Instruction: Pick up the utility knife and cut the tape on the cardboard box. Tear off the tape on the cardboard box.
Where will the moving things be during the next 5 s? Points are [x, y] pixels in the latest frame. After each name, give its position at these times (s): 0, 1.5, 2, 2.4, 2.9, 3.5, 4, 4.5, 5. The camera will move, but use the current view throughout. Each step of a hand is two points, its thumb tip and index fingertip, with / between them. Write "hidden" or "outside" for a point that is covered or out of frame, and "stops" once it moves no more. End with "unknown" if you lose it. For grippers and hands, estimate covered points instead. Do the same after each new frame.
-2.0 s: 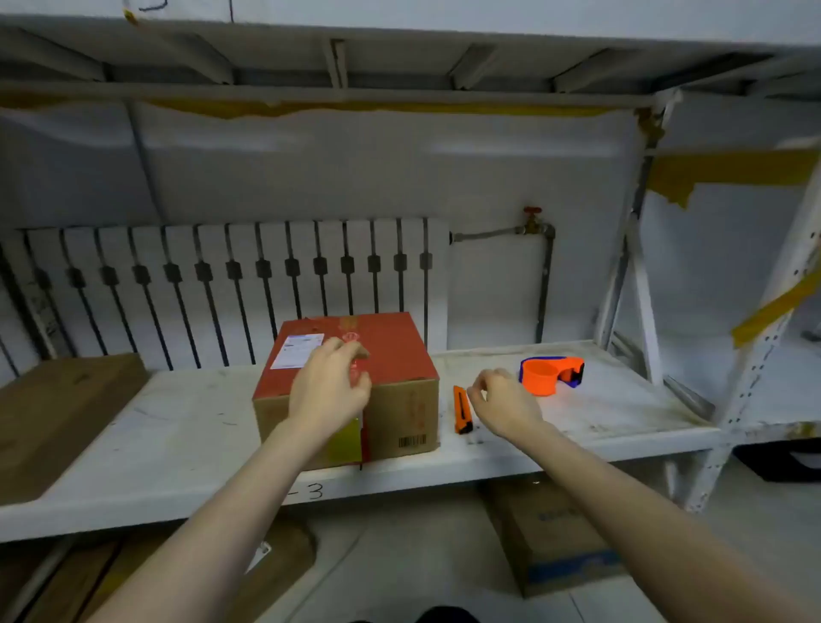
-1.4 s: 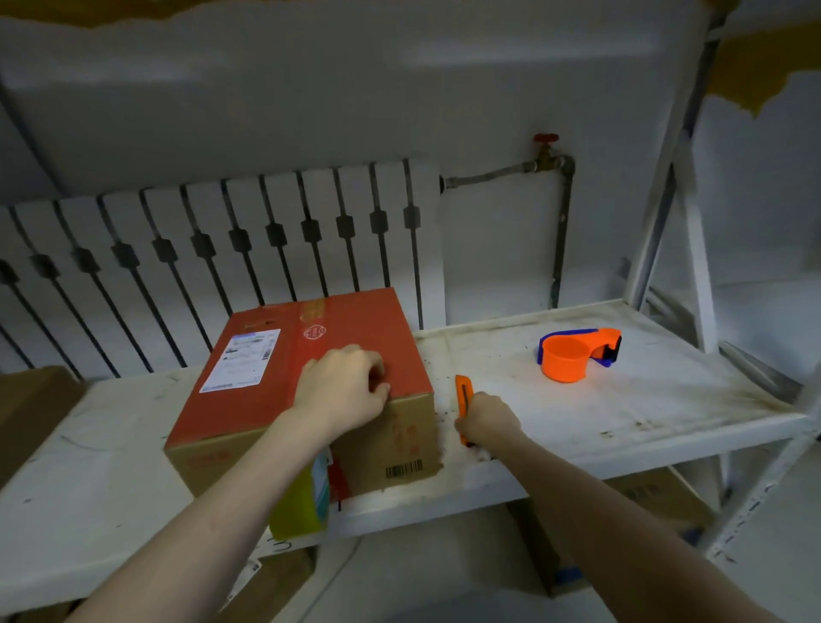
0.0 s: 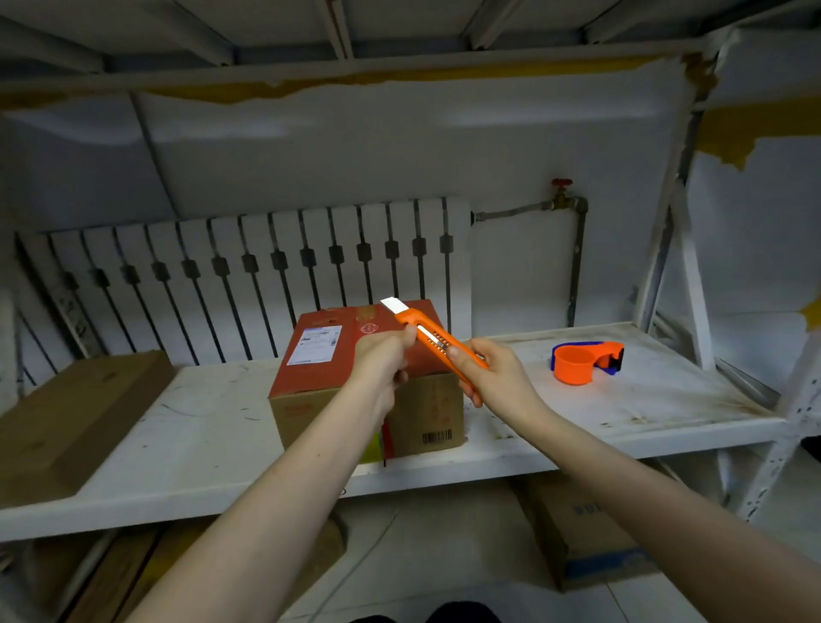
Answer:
orange utility knife: [439, 339] [357, 371] [418, 401] [435, 391] [400, 351] stops
yellow tape roll: [372, 450] [364, 470] [363, 471] [355, 472] [354, 470] [327, 485] [292, 348] [299, 354] [293, 355]
left hand: [417, 327]/[416, 337] [360, 423]/[363, 428] [361, 425]/[362, 426] [359, 424]/[360, 427] [358, 422]/[359, 427] [339, 434]/[339, 440] [311, 363]/[313, 345] [302, 375]/[312, 322] [346, 372]/[354, 368]
right hand: [448, 346]/[447, 358] [379, 378]/[375, 372] [441, 404]/[442, 398] [456, 393]/[460, 382] [412, 360]/[413, 334] [385, 387]/[367, 380] [391, 386]/[369, 375] stops

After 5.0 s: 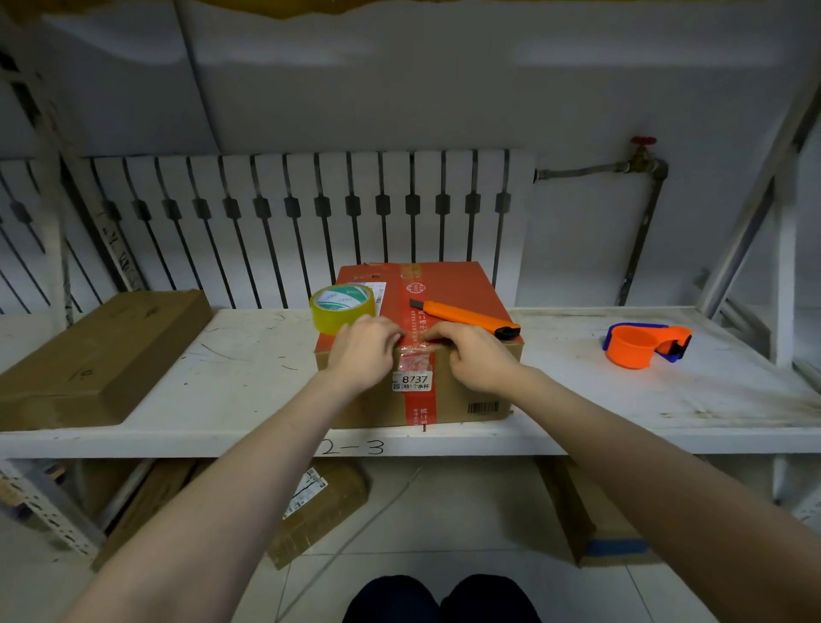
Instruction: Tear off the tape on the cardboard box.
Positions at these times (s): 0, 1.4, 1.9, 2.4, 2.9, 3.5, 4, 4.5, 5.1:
left hand: [398, 332]/[405, 328] [398, 376]/[403, 334] [415, 361]/[407, 335] [414, 363]/[408, 334] [415, 362]/[407, 325] [414, 346]/[407, 325] [411, 347]/[408, 324] [392, 352]/[393, 335] [399, 356]/[407, 333]
right hand: [447, 350]/[422, 333] [405, 359]/[422, 340] [421, 358]/[414, 337] [424, 357]/[414, 334] [420, 358]/[414, 336] [418, 348]/[423, 339] [416, 352]/[416, 327] [416, 356]/[411, 325] [429, 349]/[414, 329]

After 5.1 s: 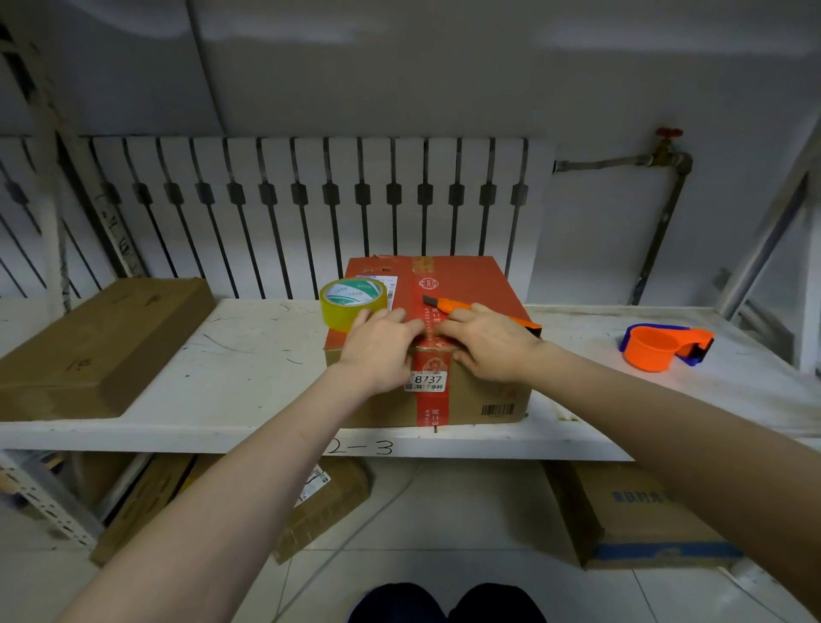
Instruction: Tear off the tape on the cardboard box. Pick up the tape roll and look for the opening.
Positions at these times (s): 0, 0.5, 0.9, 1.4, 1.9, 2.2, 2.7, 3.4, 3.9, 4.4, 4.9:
yellow tape roll: [354, 302] [354, 302] [354, 302] [354, 302] [354, 302] [354, 302] [364, 304] [459, 288] [468, 300] [472, 357] [479, 368]
left hand: [413, 356]/[422, 331] [416, 366]/[422, 328] [412, 369]/[421, 319] [410, 363]/[421, 323] [429, 362]/[419, 329] [419, 361]/[419, 325] [365, 324]/[365, 299] [461, 305]/[467, 283] [458, 323]/[467, 301] [471, 326]/[468, 328] [471, 352]/[471, 348]
right hand: [445, 349]/[429, 328] [452, 355]/[440, 323] [468, 365]/[444, 322] [436, 361]/[448, 332] [438, 377]/[457, 345] [438, 357]/[444, 333] [454, 321]/[441, 300] [481, 286]/[471, 258] [502, 332]/[474, 316] [493, 329]/[486, 294] [512, 344]/[488, 308]

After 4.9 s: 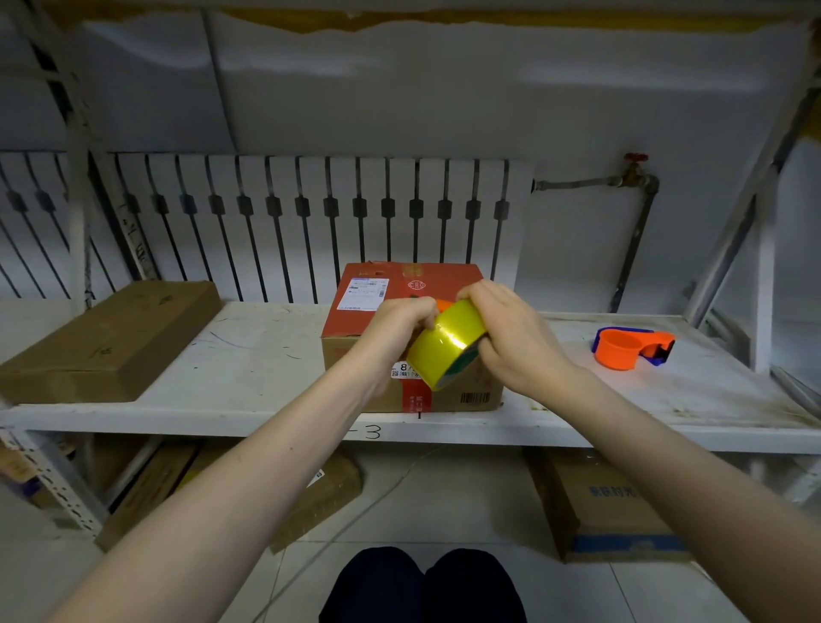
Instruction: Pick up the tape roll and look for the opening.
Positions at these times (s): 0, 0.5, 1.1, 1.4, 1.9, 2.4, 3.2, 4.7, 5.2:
yellow tape roll: [446, 344] [446, 346] [445, 356] [459, 345] [451, 353] [454, 350] [440, 350] [408, 319] [373, 300]
left hand: [436, 326]/[437, 324] [444, 324]/[438, 321] [435, 345]/[430, 337] [455, 360]/[465, 337] [469, 360]/[464, 332] [470, 361]/[462, 335] [457, 353]/[451, 324] [419, 310]/[413, 286] [382, 257]/[367, 225]
right hand: [474, 326]/[455, 297] [467, 326]/[455, 297] [469, 336]/[452, 309] [483, 333]/[464, 308] [463, 331]/[458, 321] [465, 326]/[466, 327] [456, 327]/[453, 303] [428, 259]/[421, 272] [377, 223]/[378, 226]

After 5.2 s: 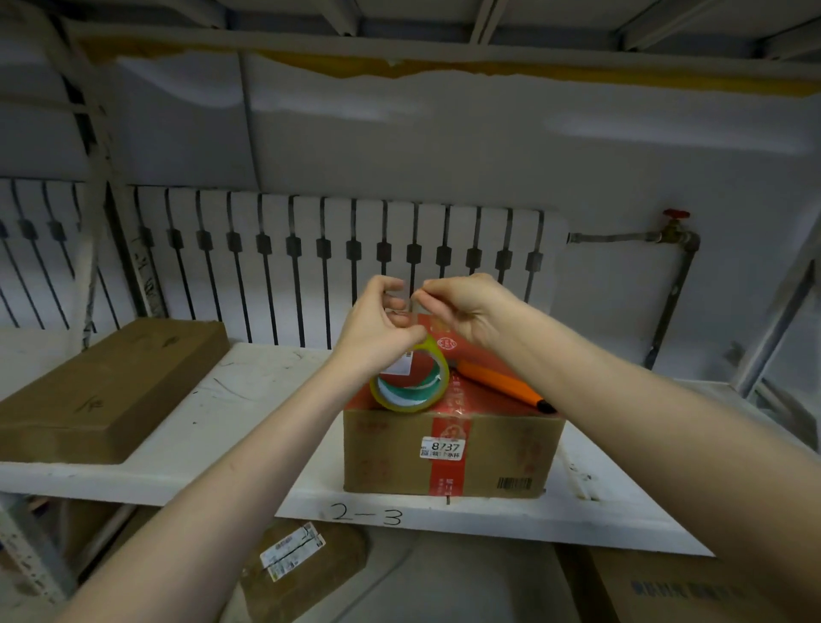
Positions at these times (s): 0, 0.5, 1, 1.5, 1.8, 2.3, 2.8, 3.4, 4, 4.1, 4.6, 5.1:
yellow tape roll: [409, 374] [418, 357] [426, 363] [430, 359] [426, 351] [425, 347] [427, 350] [425, 350] [427, 351] [427, 353] [431, 357] [442, 363]
left hand: [424, 326]/[407, 286] [423, 301]/[409, 293] [408, 295]/[408, 299] [417, 303]/[416, 302] [415, 300]/[412, 300] [413, 304]/[413, 301] [417, 304]/[417, 303] [416, 309]/[418, 306] [424, 302]/[421, 303] [421, 298]/[423, 299] [402, 319]/[404, 329] [414, 357]/[424, 344]
right hand: [420, 286]/[418, 287] [429, 290]/[427, 289] [467, 274]/[459, 274] [427, 297]/[428, 289] [427, 295]/[425, 290] [449, 260]/[429, 278] [424, 293]/[422, 295] [422, 298]/[421, 302] [418, 293]/[418, 300] [419, 292]/[419, 299] [429, 288]/[427, 295] [436, 319]/[436, 320]

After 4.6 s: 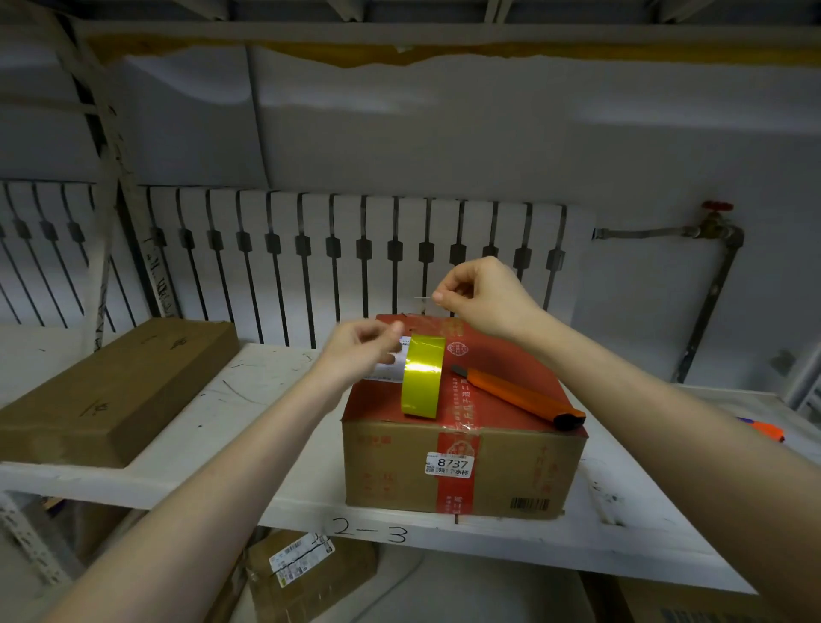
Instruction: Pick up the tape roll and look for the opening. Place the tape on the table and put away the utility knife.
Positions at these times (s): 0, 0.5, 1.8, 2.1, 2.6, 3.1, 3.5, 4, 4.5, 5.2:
orange utility knife: [518, 397] [518, 397] [518, 397] [518, 397] [518, 397] [518, 397] [518, 397] [508, 378] [474, 364] [474, 359]
yellow tape roll: [422, 376] [432, 384] [691, 458] [728, 437] [695, 387] [644, 436] [662, 460] stops
left hand: [404, 324]/[407, 335] [416, 367]/[428, 353] [587, 359]/[593, 364] [609, 369]/[616, 365] [579, 353]/[565, 355] [511, 389]/[520, 383] [507, 400]/[523, 388] [463, 396]/[474, 389] [450, 349]/[456, 360] [450, 353]/[455, 358]
right hand: [433, 291]/[432, 298] [438, 327]/[439, 327] [604, 454]/[610, 434] [654, 448]/[644, 424] [682, 418]/[676, 405] [639, 451]/[629, 435] [616, 391]/[607, 398] [541, 380]/[542, 389] [526, 371]/[510, 413] [494, 382]/[500, 415]

